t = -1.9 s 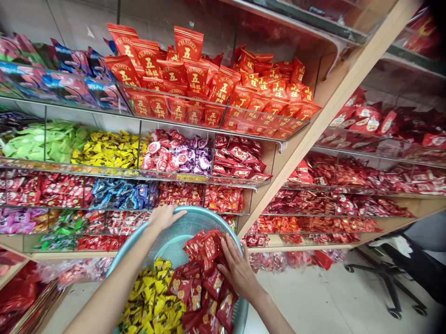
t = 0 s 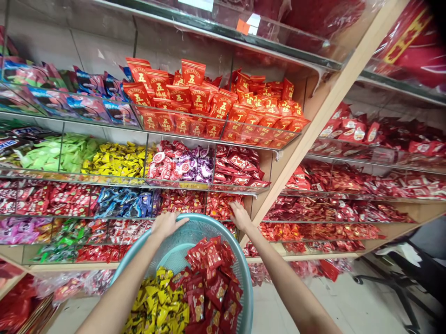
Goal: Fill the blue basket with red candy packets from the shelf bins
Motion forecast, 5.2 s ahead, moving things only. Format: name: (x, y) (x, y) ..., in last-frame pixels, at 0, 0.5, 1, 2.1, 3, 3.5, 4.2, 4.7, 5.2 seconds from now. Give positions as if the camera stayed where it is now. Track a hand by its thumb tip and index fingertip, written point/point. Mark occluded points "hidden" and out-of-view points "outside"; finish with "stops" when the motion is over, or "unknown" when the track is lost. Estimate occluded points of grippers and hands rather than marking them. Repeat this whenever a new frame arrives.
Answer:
handful of red candy packets: hidden (229, 205) (231, 206) (179, 259) hidden hidden hidden hidden hidden
right hand: (232, 215)/(228, 204) (226, 213)/(222, 199) (228, 209)/(226, 200) (184, 265)/(178, 261) (183, 278)/(166, 260) unknown

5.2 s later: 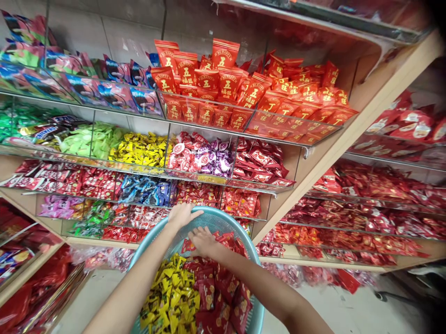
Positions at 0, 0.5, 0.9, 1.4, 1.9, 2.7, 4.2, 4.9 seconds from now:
right hand: (189, 258)/(190, 240) (194, 240)/(189, 227) (196, 235)/(194, 223) (200, 222)/(201, 223) (204, 226)/(200, 225) unknown

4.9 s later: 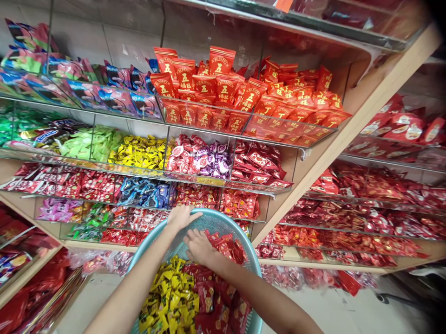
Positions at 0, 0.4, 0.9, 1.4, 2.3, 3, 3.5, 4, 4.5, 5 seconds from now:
right hand: (188, 253)/(186, 243) (182, 267)/(175, 264) (192, 274)/(188, 261) unknown

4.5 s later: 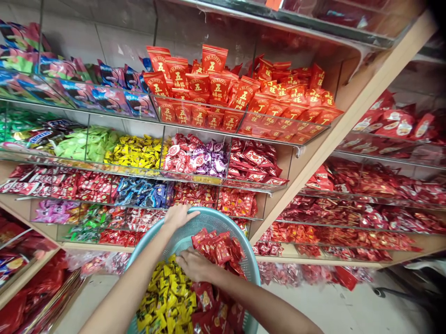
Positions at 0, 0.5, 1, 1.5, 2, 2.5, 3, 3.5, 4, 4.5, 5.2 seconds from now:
small red candy packet: hidden hidden hidden hidden hidden hidden hidden (234, 205) (218, 220) hidden hidden
right hand: (178, 260)/(178, 263) (157, 268)/(165, 261) (153, 275)/(165, 256) (214, 209)/(214, 210) (224, 196)/(232, 194) (232, 208)/(231, 207) (223, 205)/(230, 203) (231, 209)/(236, 207) (224, 217)/(228, 213) (185, 249)/(181, 243) (185, 258)/(179, 248)

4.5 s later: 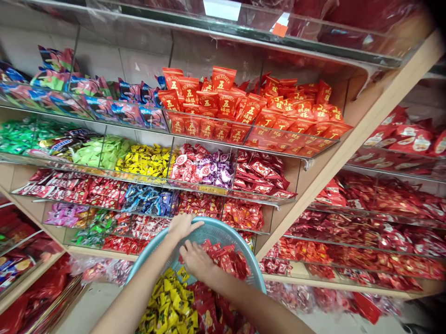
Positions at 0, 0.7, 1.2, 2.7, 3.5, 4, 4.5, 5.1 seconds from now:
right hand: (188, 261)/(184, 255) (187, 271)/(182, 260) (180, 285)/(180, 265) (238, 215)/(237, 218) (194, 257)/(190, 258) (174, 271)/(173, 264) (211, 228)/(208, 232) (231, 212)/(233, 201)

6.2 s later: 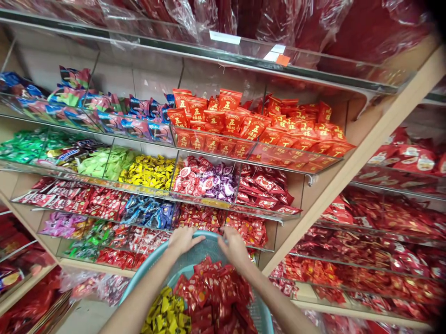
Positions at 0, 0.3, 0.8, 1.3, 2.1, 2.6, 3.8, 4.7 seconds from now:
blue plastic basket: (195, 310) (196, 307) (198, 321) (199, 323) (194, 310) stops
handful of red candy packets: hidden hidden (234, 225) (204, 264) hidden hidden hidden hidden
small red candy packet: hidden hidden hidden hidden hidden (252, 224) (205, 233) (204, 231)
left hand: (205, 236)/(195, 235) (205, 236)/(196, 235) (206, 237)/(195, 237) (206, 237)/(195, 237) (204, 235)/(195, 235) (204, 235)/(195, 235) (201, 232)/(200, 232) (199, 229)/(193, 241)
right hand: (221, 237)/(219, 231) (234, 228)/(231, 218) (237, 228)/(237, 215) (210, 269)/(202, 256) (247, 226)/(241, 221) (252, 222)/(248, 222) (214, 224)/(211, 229) (210, 221)/(208, 225)

